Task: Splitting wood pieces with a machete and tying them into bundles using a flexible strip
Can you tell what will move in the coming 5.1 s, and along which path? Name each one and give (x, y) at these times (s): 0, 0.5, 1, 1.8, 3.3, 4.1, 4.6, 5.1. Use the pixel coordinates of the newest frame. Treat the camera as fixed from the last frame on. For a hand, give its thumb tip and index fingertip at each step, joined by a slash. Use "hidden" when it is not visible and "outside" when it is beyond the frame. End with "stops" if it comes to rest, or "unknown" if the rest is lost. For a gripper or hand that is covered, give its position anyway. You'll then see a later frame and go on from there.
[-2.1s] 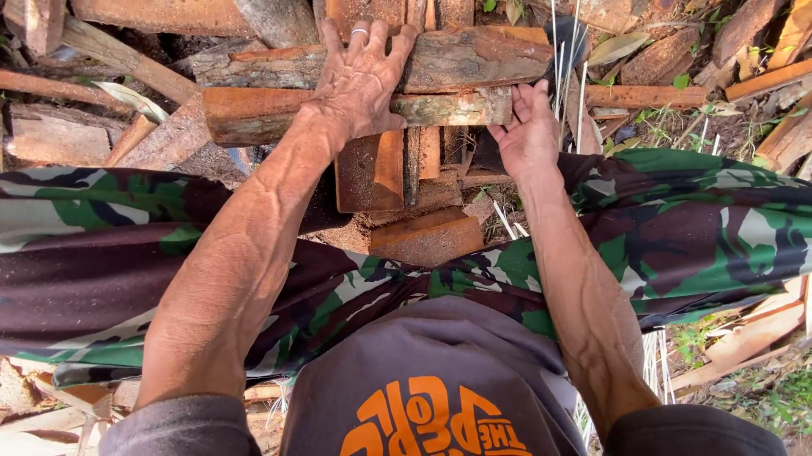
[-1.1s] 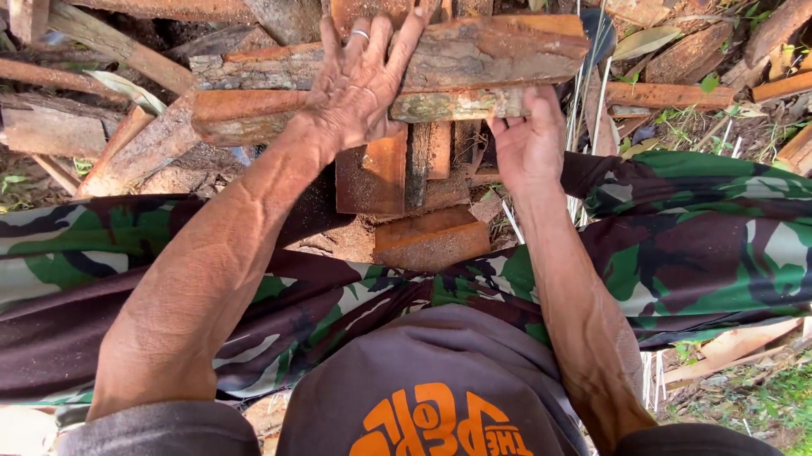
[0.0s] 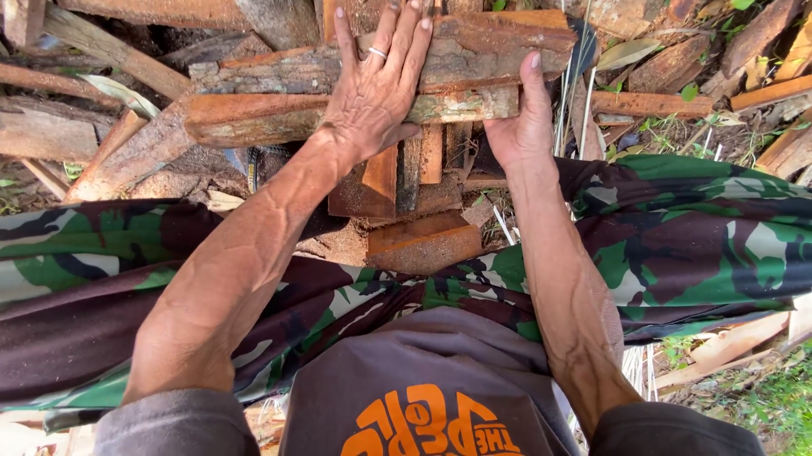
pale flexible tying strip: hidden hidden (606, 73) (480, 91) (609, 62) (547, 14) (441, 34) (451, 138)
left hand: (419, 134)/(422, 20) (428, 128)/(430, 19) (437, 129)/(437, 20) (425, 67)/(420, 6) (458, 105)/(418, 2) (427, 54)/(438, 14) (427, 47)/(432, 23) (424, 41)/(430, 24)
right hand: (534, 65)/(511, 55) (613, 71)/(614, 65) (597, 117)/(595, 124) (490, 113)/(496, 98) (651, 54)/(627, 53) (655, 31)/(654, 42) (510, 136)/(516, 146) (464, 156)/(464, 170)

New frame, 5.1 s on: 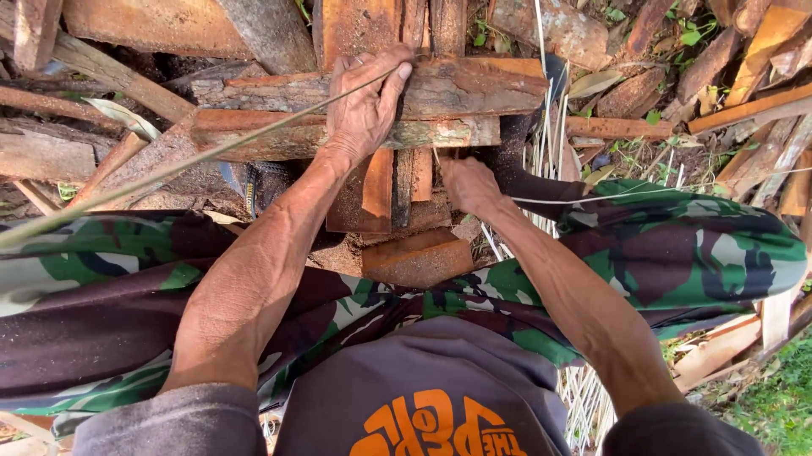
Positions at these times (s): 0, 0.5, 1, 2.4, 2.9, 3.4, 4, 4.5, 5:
pale flexible tying strip: (434, 152) (425, 154) (419, 149) (426, 102) (416, 98) (414, 100) (405, 104) (416, 102) (416, 98)
left hand: (410, 66)/(415, 50) (407, 60)/(414, 51) (412, 76)/(427, 32) (442, 122)/(423, 61) (419, 117)/(420, 49) (428, 110)/(423, 65) (418, 117)/(413, 69) (417, 110)/(423, 62) (422, 109)/(425, 63)
right hand: (445, 169)/(446, 182) (433, 174)/(425, 165) (428, 177)/(408, 145) (544, 20)/(575, 20) (518, 121)/(545, 97) (457, 151)/(476, 144) (466, 143)/(472, 140) (435, 150)/(442, 153) (446, 166)/(438, 165)

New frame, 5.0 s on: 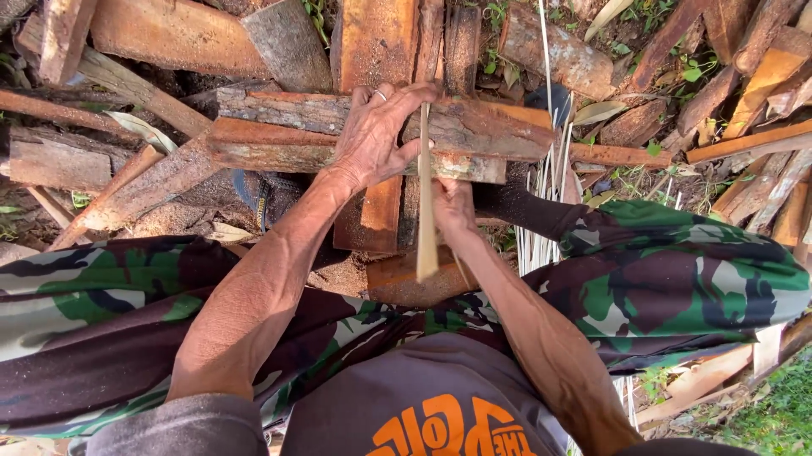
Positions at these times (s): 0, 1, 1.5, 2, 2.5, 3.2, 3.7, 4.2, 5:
bundle of split wood pieces: (381, 132) (371, 134) (365, 133) (363, 134) (364, 135) (367, 141) (362, 132) (363, 133) (362, 107)
pale flexible tying strip: (424, 127) (429, 137) (434, 144) (423, 145) (419, 123) (405, 131) (417, 138) (422, 143) (409, 129)
left hand: (431, 146)/(435, 99) (439, 149)/(443, 98) (457, 150)/(447, 106) (418, 122)/(442, 112) (422, 53)/(422, 73) (411, 19)/(419, 22) (411, 21)/(420, 33) (416, 28)/(426, 23) (443, 15)/outside
right hand: (450, 189)/(442, 187) (436, 153)/(445, 107) (449, 126)/(452, 106) (474, 175)/(456, 179) (419, 159)/(405, 175) (371, 173)/(390, 207) (504, 48)/(476, 80) outside/(496, 33) (433, 196)/(426, 219)

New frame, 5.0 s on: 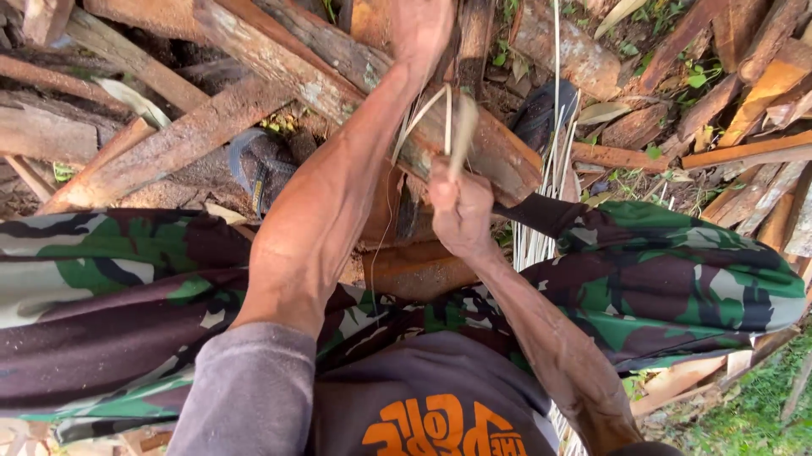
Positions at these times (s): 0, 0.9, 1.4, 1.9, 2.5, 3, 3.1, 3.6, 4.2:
bundle of split wood pieces: (372, 89) (392, 135) (385, 133) (397, 133) (370, 125) (343, 124) (340, 120) (358, 121) (347, 128)
pale flexible tying strip: (419, 114) (431, 118) (438, 117) (446, 115) (444, 99) (447, 100) (447, 95) (411, 113) (422, 86)
left hand: outside outside/(420, 1) (426, 17)/outside outside (447, 126)/(446, 66) (435, 89)/(432, 96) (438, 87)/(440, 84) (409, 93)/(405, 89) (426, 89)/(419, 85)
right hand: (444, 182)/(435, 206) (494, 146)/(490, 172) (497, 124)/(467, 162) (466, 133)/(470, 119) (452, 41)/(455, 64) (446, 85)/(462, 19) (460, 149)/(478, 95) (454, 64)/(421, 44) (465, 26)/(468, 16)

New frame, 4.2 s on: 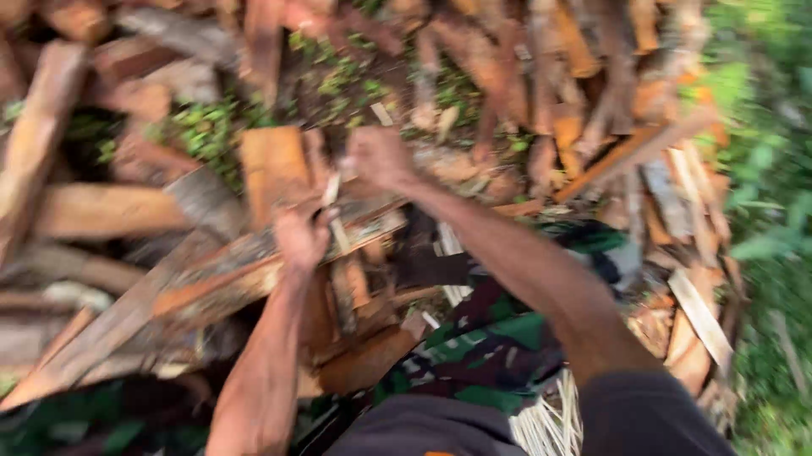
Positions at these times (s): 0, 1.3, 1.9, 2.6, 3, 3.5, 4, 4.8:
bundle of split wood pieces: (279, 260) (305, 236) (298, 235) (297, 236) (307, 229) (297, 231) (287, 234) (288, 231)
pale flexible tying strip: (332, 209) (339, 201) (345, 218) (341, 199) (383, 182) (380, 171) (339, 168) (346, 185)
left hand: (336, 210)/(330, 209) (351, 200)/(348, 186) (337, 192)/(347, 192) (338, 185)/(332, 175) (365, 196)/(375, 171) (380, 187)/(378, 177) (344, 162)/(345, 165) (348, 162)/(349, 169)
right hand: (351, 160)/(350, 153) (351, 167)/(344, 171) (369, 262)/(378, 260) (366, 146)/(375, 155) (433, 196)/(415, 179) (438, 176)/(430, 164) (403, 156)/(396, 160) (381, 183)/(383, 178)

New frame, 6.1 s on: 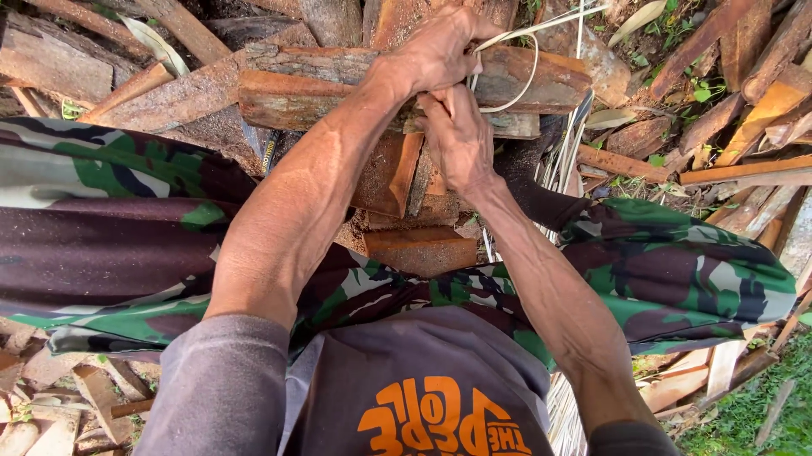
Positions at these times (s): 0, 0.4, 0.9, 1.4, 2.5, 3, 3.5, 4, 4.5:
pale flexible tying strip: (482, 70) (480, 68) (476, 75) (470, 104) (470, 107) (469, 107) (468, 102) (465, 106) (466, 99)
left hand: (471, 67)/(502, 44) (472, 71)/(503, 48) (474, 74)/(503, 54) (474, 81)/(490, 77) (467, 77)/(475, 77) (457, 76)/(473, 77) (462, 78)/(474, 74) (458, 77)/(471, 76) (468, 72)/(471, 74)
right hand: (427, 113)/(426, 101) (424, 104)/(423, 97) (431, 111)/(425, 109) (345, 204)/(345, 197) (463, 128)/(456, 130) (455, 123)/(455, 118) (459, 129)/(464, 119) (469, 121)/(472, 118) (466, 121)/(468, 119)

